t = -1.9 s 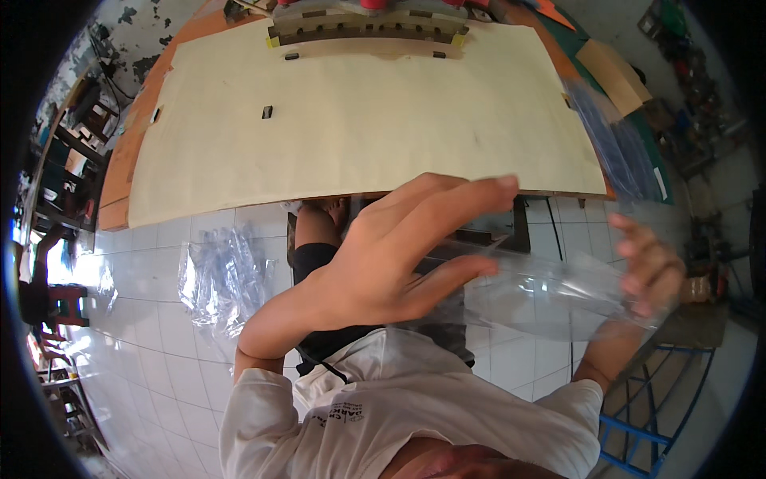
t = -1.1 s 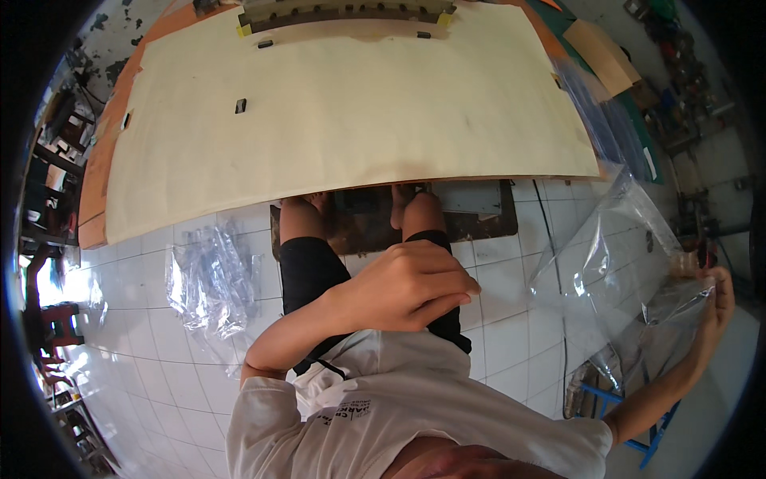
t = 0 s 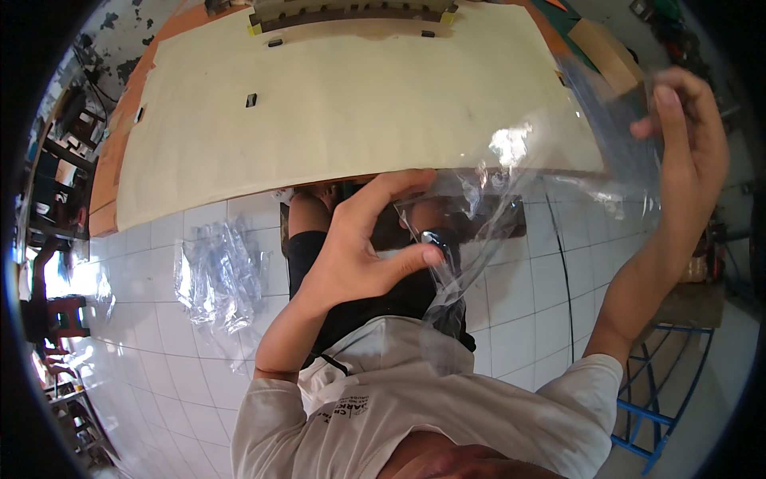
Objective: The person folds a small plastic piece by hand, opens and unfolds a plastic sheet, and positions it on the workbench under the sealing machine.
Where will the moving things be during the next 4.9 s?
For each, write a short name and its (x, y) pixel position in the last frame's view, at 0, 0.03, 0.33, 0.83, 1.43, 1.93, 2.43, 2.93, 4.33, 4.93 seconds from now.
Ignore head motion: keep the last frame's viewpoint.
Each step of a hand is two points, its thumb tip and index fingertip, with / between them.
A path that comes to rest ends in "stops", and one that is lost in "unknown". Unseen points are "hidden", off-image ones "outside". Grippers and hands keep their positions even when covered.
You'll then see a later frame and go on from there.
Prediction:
clear plastic sheet: (521, 198) (523, 192) (528, 174) (491, 186) (444, 196) (428, 186) (429, 190) (424, 193) (421, 196) (417, 195)
left hand: (443, 264)/(432, 174) (444, 258)/(432, 172) (423, 189)/(412, 137) (386, 228)/(389, 192) (436, 155)/(428, 124) (399, 91)/(405, 122) (400, 111)/(405, 132) (407, 116)/(413, 130) (416, 96)/(424, 110) (410, 84)/(418, 106)
right hand: (667, 89)/(658, 77) (665, 77)/(656, 67) (652, 13)/(648, 18) (604, 59)/(588, 55) (481, 104)/(467, 102) (491, 147)/(501, 105) (501, 140)/(496, 118) (505, 138)/(494, 114) (508, 144)/(493, 121) (504, 142)/(491, 122)

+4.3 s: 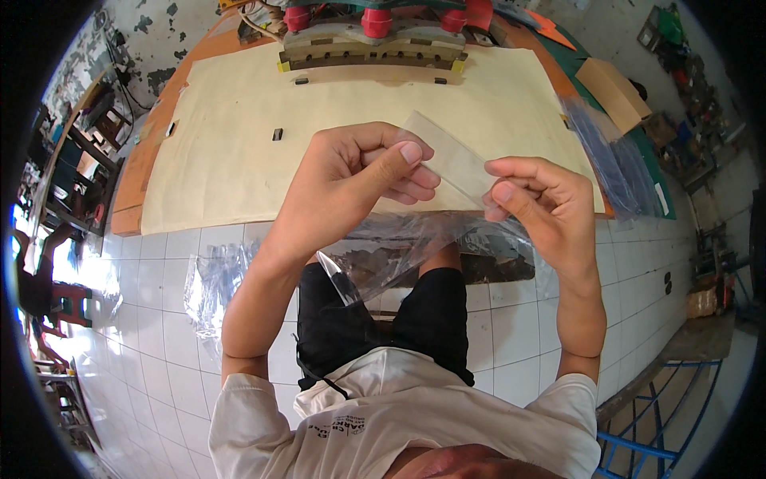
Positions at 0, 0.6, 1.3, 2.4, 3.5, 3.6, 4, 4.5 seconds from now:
clear plastic sheet: (419, 234) (416, 232) (417, 235) (419, 235) (495, 258) (505, 266) (512, 290) (530, 286)
left hand: (416, 146)/(425, 158) (410, 136)/(420, 154) (412, 138)/(422, 154) (407, 142)/(418, 150) (429, 240)/(427, 231) (423, 250)/(424, 238) (405, 271)/(408, 251) (421, 283)/(422, 265)
right hand: (499, 188)/(487, 167) (495, 186)/(485, 167) (494, 190)/(484, 171) (491, 189)/(481, 170) (620, 177)/(608, 167) (645, 173)/(635, 160) (712, 196)/(702, 176) (718, 216)/(709, 197)

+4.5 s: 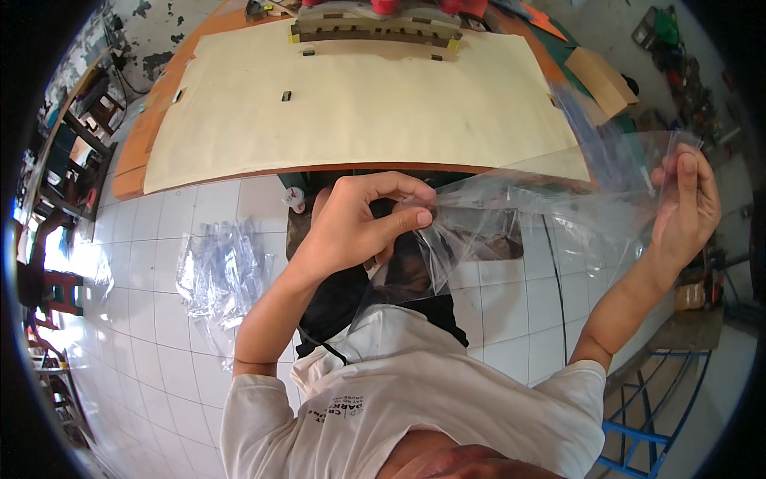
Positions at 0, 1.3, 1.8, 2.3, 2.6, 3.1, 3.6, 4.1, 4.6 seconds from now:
clear plastic sheet: (521, 216) (414, 185) (420, 187) (402, 198) (399, 186) (404, 171) (414, 171) (426, 176) (435, 165)
left hand: (421, 219)/(421, 206) (337, 172)/(343, 155) (343, 172)/(350, 155) (341, 167)/(345, 147) (317, 182)/(333, 170) (305, 183)/(312, 174) (296, 189)/(300, 182) (453, 131)/(450, 120) (457, 76)/(449, 87)
right hand: (688, 160)/(679, 146) (581, 134)/(572, 135) (581, 135)/(573, 137) (587, 139)/(582, 138) (574, 119)/(567, 119) (556, 106)/(546, 108) (531, 111)/(524, 118) (492, 109)/(490, 115) (495, 131)/(495, 122)

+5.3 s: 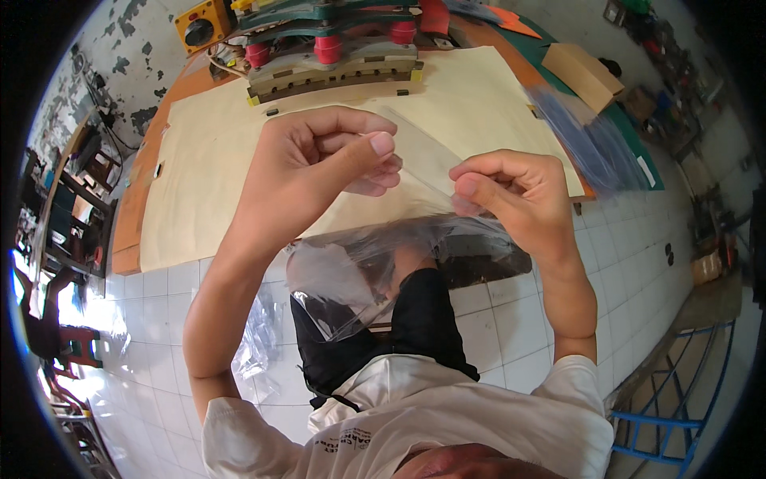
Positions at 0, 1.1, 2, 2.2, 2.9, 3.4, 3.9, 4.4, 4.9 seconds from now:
clear plastic sheet: (389, 245) (385, 250) (385, 250) (385, 250) (378, 254) (381, 262) (394, 264) (428, 252) (477, 268)
left hand: (388, 132)/(389, 140) (379, 141)/(381, 138) (377, 144)/(381, 139) (377, 142)/(381, 136) (370, 145)/(373, 138) (399, 171)/(400, 165) (419, 179)/(420, 175) (398, 245)/(396, 231) (382, 278)/(386, 263)
right hand: (462, 182)/(452, 175) (461, 183)/(455, 176) (462, 182)/(455, 176) (461, 184)/(455, 177) (457, 186)/(449, 178) (445, 182)/(438, 172) (445, 173)/(436, 170) (528, 160)/(518, 155) (658, 118)/(644, 101)

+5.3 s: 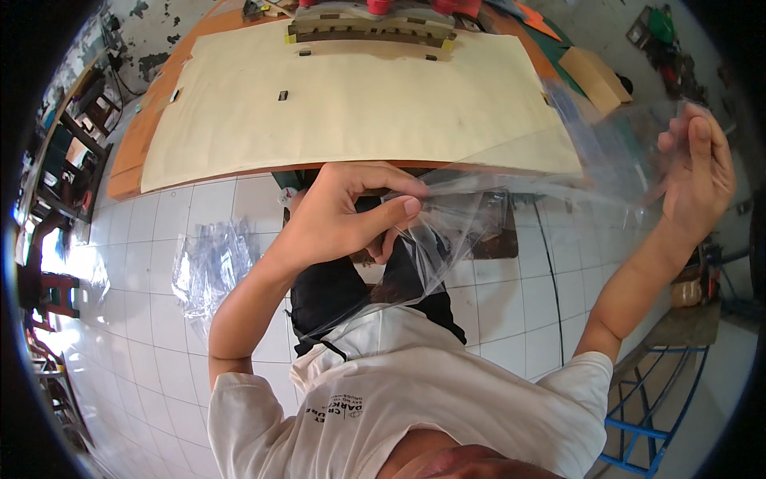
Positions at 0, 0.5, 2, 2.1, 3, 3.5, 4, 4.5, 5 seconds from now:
clear plastic sheet: (515, 198) (509, 204) (429, 180) (428, 180) (375, 162) (380, 180) (390, 173) (403, 185) (405, 160)
left hand: (411, 209)/(421, 194) (406, 207)/(415, 184) (267, 134)/(282, 138) (269, 131)/(284, 136) (319, 259)/(285, 246) (315, 233)/(267, 186) (288, 206)/(276, 185) (286, 221)/(283, 155) (315, 154)/(322, 138)
right hand: (698, 120)/(690, 103) (705, 128)/(698, 113) (693, 158)/(681, 145) (683, 148)/(671, 136) (560, 91)/(550, 91) (579, 114)/(563, 119) (585, 120)/(563, 125) (579, 115)/(561, 120) (590, 105)/(568, 110)

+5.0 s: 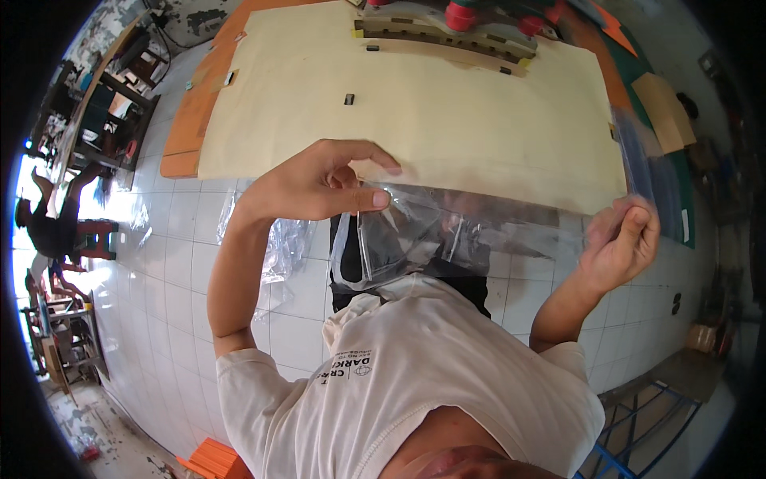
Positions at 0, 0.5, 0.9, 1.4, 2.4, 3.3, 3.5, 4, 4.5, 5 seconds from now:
clear plastic sheet: (467, 228) (474, 232) (469, 224) (465, 218) (466, 218) (452, 214) (447, 219) (455, 230) (435, 259) (449, 289)
left hand: (386, 203)/(392, 175) (393, 208)/(398, 200) (389, 194)/(388, 192) (395, 189)/(391, 187) (395, 177)/(392, 178) (342, 144)/(347, 146) (337, 152)/(343, 151) (341, 164)/(352, 159) (339, 233)/(354, 230) (387, 332)/(401, 337)
right hand: (646, 209)/(626, 200) (647, 206)/(632, 196) (637, 199)/(625, 188) (625, 193)/(614, 183) (627, 195)/(616, 187) (604, 182)/(594, 175) (603, 183)/(590, 179) (602, 196)/(591, 191) (596, 269)/(591, 259) (612, 343)/(614, 331)

